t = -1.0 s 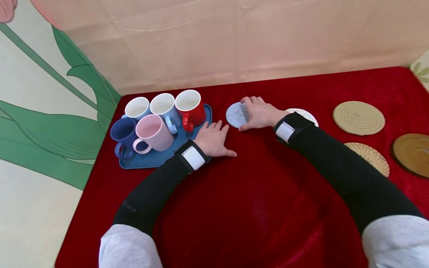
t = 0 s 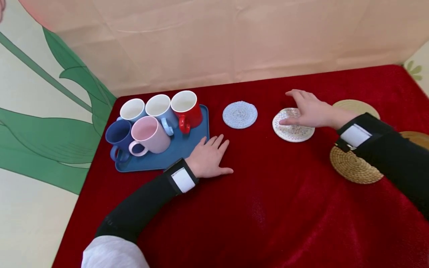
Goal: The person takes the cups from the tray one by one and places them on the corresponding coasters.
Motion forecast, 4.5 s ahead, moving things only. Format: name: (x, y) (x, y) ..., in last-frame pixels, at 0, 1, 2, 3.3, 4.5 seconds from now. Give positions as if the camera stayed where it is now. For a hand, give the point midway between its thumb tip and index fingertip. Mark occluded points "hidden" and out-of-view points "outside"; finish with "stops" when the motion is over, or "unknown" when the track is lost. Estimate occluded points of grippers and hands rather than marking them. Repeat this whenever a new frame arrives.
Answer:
white coaster with colorful stitching: (294, 125) (293, 124) (291, 127) (271, 146) (276, 147)
right hand: (294, 107) (300, 123) (299, 127) (279, 146) (290, 147)

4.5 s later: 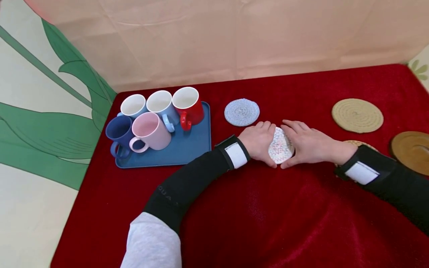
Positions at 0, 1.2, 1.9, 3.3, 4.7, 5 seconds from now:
white coaster with colorful stitching: (278, 145) (251, 155) (245, 154) stops
left hand: (285, 146) (264, 155) (258, 155) (249, 149) (279, 202) (278, 205)
right hand: (292, 146) (292, 147) (292, 147) (332, 136) (362, 159) (362, 160)

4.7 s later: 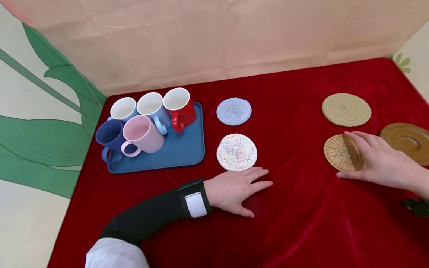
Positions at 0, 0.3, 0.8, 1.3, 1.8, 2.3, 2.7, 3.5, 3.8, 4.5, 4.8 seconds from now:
woven wicker coaster: (349, 153) (349, 153) (348, 153) (347, 153) (344, 150) (335, 145) (325, 140) (306, 128) (300, 123) (289, 115) (285, 112)
left hand: (273, 199) (272, 202) (270, 193) (233, 151) unknown
right hand: (353, 153) (353, 154) (350, 153) (350, 153) (347, 151) (338, 147) (329, 142) (309, 130) (304, 125) (292, 116) (289, 113)

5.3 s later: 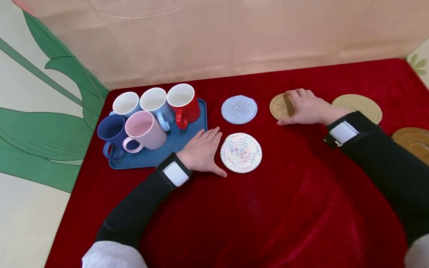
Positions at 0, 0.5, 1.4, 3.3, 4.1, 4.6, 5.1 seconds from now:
tan rope coaster: (357, 111) (357, 111) (357, 111) (352, 115) (344, 124) (338, 133) (334, 138)
right hand: (292, 108) (291, 104) (356, 92) (358, 114) (350, 125) (342, 135) (338, 141)

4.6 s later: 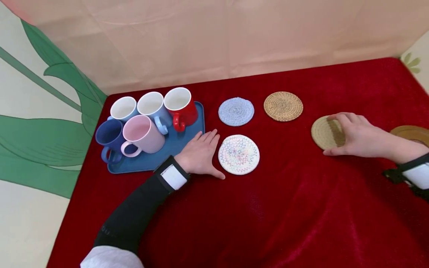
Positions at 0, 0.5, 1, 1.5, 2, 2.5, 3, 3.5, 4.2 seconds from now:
tan rope coaster: (334, 133) (331, 138) (323, 144) (316, 150) (307, 154) (299, 154) stops
right hand: (339, 135) (335, 141) (325, 147) (318, 152) (309, 157) (301, 157) (298, 157) (298, 158) (355, 124)

